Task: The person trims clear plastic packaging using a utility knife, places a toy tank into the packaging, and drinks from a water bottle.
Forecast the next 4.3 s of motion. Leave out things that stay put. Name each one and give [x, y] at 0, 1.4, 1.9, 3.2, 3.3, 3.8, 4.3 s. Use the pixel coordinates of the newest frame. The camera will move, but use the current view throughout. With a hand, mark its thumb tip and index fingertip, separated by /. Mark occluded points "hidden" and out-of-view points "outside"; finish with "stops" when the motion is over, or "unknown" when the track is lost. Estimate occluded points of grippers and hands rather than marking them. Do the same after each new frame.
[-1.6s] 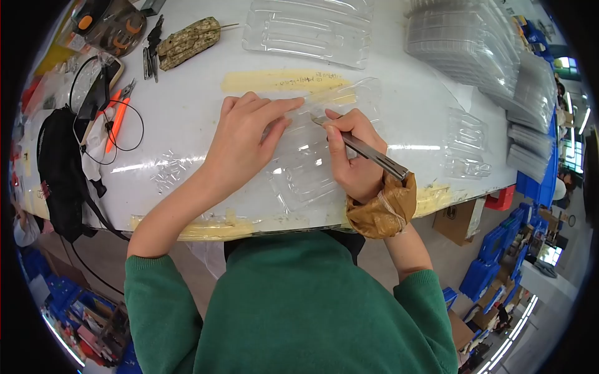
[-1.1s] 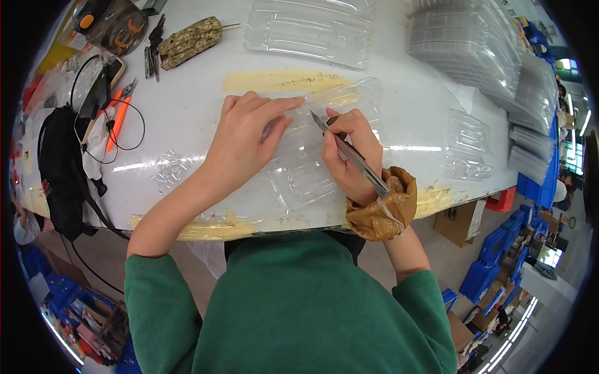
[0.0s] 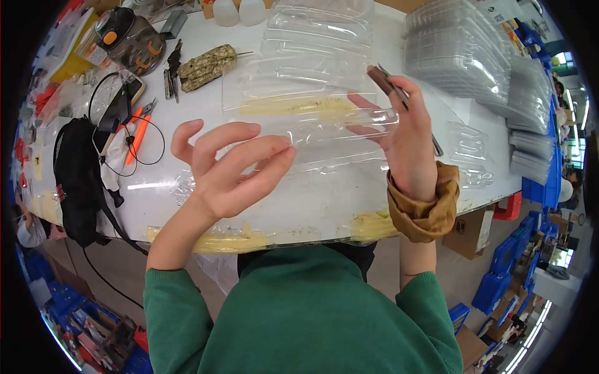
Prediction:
utility knife: [408, 107] [380, 117] [385, 150] [389, 148] [391, 146] [384, 150] [343, 149]
clear plastic packaging tray: [309, 117] [304, 99] [287, 113] [292, 117] [292, 117] [281, 106] [239, 96]
left hand: [270, 145]/[283, 147] [282, 141]/[292, 105] [280, 128]/[296, 111] [286, 134]/[306, 114] [286, 136]/[305, 114] [293, 149]/[301, 104] [275, 133]/[265, 76]
right hand: [402, 102]/[402, 78] [371, 108]/[344, 115] [357, 136]/[354, 139] [351, 136]/[357, 141] [354, 134]/[360, 139] [355, 134]/[360, 129] [311, 126]/[328, 129]

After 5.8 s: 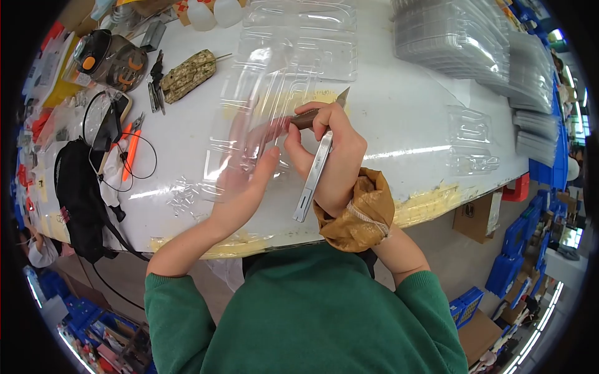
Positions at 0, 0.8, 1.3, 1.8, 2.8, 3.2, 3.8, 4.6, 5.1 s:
utility knife: [320, 157] [371, 151] [313, 148] [312, 144] [324, 165] [364, 140] [372, 94] [356, 88] [356, 90]
clear plastic packaging tray: [251, 122] [233, 99] [226, 116] [283, 121] [305, 122] [222, 92] [231, 93] stops
left hand: [275, 152]/[258, 97] [258, 137]/[251, 86] [248, 136]/[239, 83] [265, 152]/[252, 101] [265, 150]/[258, 107] [240, 127]/[232, 76] [246, 129]/[244, 78] [249, 134]/[247, 82] [247, 134]/[245, 83]
right hand: [292, 135]/[313, 139] [322, 121]/[354, 113] [276, 124]/[303, 123] [283, 125]/[297, 134] [286, 127]/[314, 141] [320, 94]/[338, 88] [321, 86]/[315, 92] [327, 79]/[320, 85] unknown

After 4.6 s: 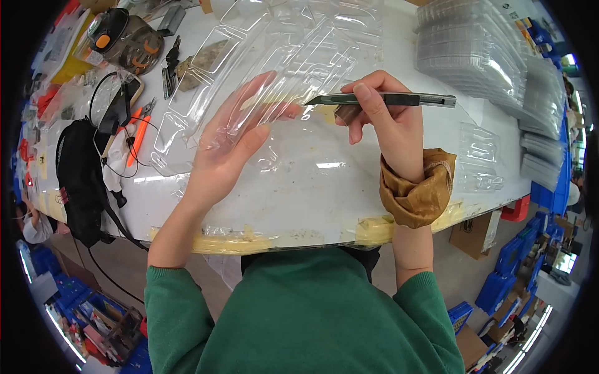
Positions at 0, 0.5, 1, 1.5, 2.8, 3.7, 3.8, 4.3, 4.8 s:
utility knife: [384, 99] [383, 101] [382, 103] [382, 104] [314, 187] [316, 189] [315, 188] [313, 192] [311, 198]
clear plastic packaging tray: [253, 89] [254, 88] [253, 89] [266, 104] [246, 165] [223, 164] stops
left hand: [268, 133]/[271, 78] [267, 133]/[269, 79] [265, 132]/[268, 78] [272, 139]/[274, 88] [238, 187]/[250, 174] [226, 205]/[244, 172] [224, 205]/[242, 172] [225, 204]/[251, 185] [229, 205]/[253, 187]

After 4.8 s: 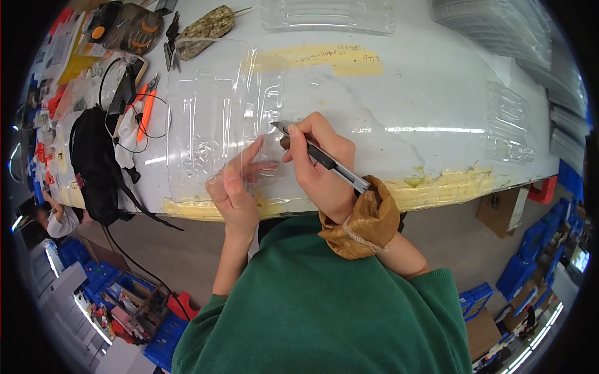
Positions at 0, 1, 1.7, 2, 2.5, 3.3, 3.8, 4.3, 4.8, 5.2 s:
utility knife: [321, 156] [320, 155] [319, 164] [317, 164] [318, 154] [323, 163] [358, 171] [448, 153] [473, 103] [223, 11]
clear plastic packaging tray: [226, 124] [225, 125] [228, 125] [229, 125] [226, 125] [228, 122] [242, 113] [271, 109] [286, 109] [283, 125]
left hand: [233, 167]/[260, 147] [236, 168]/[259, 144] [239, 167]/[263, 143] [241, 169]/[263, 144] [241, 168]/[263, 143] [224, 167]/[260, 125] [275, 180]/[271, 106] [276, 174]/[293, 122] [260, 118]/[286, 107] [242, 142]/[231, 96]
right hand: [291, 134]/[294, 143] [286, 136]/[293, 142] [289, 140]/[294, 146] [291, 144]/[296, 149] [288, 135]/[293, 142] [296, 155]/[306, 163] [318, 155]/[336, 176] [418, 99]/[438, 140] [429, 63]/[450, 77] [217, 32]/[215, 9]

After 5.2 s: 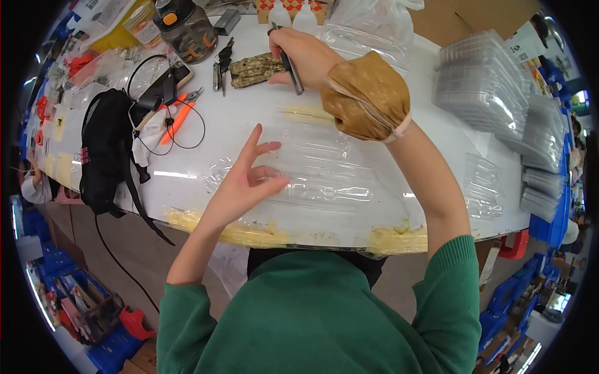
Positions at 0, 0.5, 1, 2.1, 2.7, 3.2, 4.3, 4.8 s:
utility knife: [286, 60] [357, 130] [359, 150] [339, 158] [290, 87] [467, 164] [500, 225] [508, 227]
clear plastic packaging tray: [318, 168] [318, 165] [320, 169] [317, 170] [314, 175] [335, 155] [498, 204] [499, 188]
camouflage toy tank: [259, 69] [311, 120] [313, 146] [310, 149] [278, 91] [265, 81] stops
left hand: [279, 174]/[270, 133] [286, 216]/[278, 145] [283, 211]/[268, 153] [282, 214]/[277, 186] [276, 221]/[271, 192] [285, 216]/[278, 182] [364, 206]/[379, 158] [362, 210]/[380, 176]
right hand: [274, 75]/[283, 56] [324, 147]/[344, 124] [328, 182]/[341, 152] [320, 172]/[332, 151] [286, 101]/[290, 79] [438, 122]/[432, 115] [491, 215]/[502, 218] [496, 222]/[506, 224]

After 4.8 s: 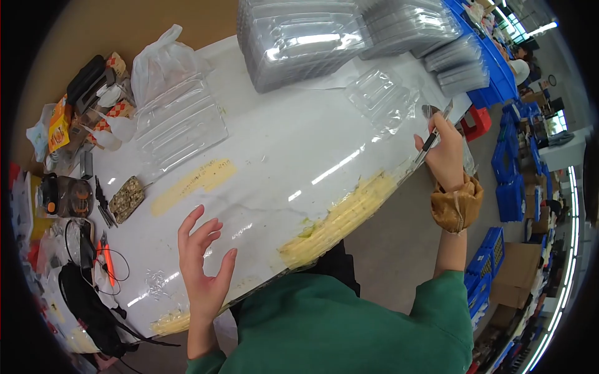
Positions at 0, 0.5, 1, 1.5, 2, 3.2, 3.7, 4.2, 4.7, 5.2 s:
utility knife: [431, 137] [421, 140] [393, 119] [223, 145] [206, 161] [211, 146] [209, 205] [255, 185] [223, 176] [214, 187]
clear plastic packaging tray: [182, 124] [182, 124] [182, 124] [182, 124] [182, 124] [178, 134] [179, 175] [214, 201] [230, 216] [229, 223]
left hand: [235, 255]/[220, 223] [227, 254]/[219, 230] [192, 254]/[181, 231] [167, 211]/[160, 195] [172, 215]/[166, 202] [190, 206]/[163, 174] [121, 210]/[124, 183] [166, 214]/[159, 194] [189, 227]/[183, 218] [190, 227]/[182, 223]
right hand: [415, 142]/[426, 137] [415, 137]/[421, 137] [375, 118]/[388, 122] [200, 150]/[194, 141] [200, 156]/[192, 157] [176, 148]/[185, 144] [191, 208]/[190, 213] [234, 180]/[221, 156] [208, 197]/[204, 194] [195, 201]/[194, 201]

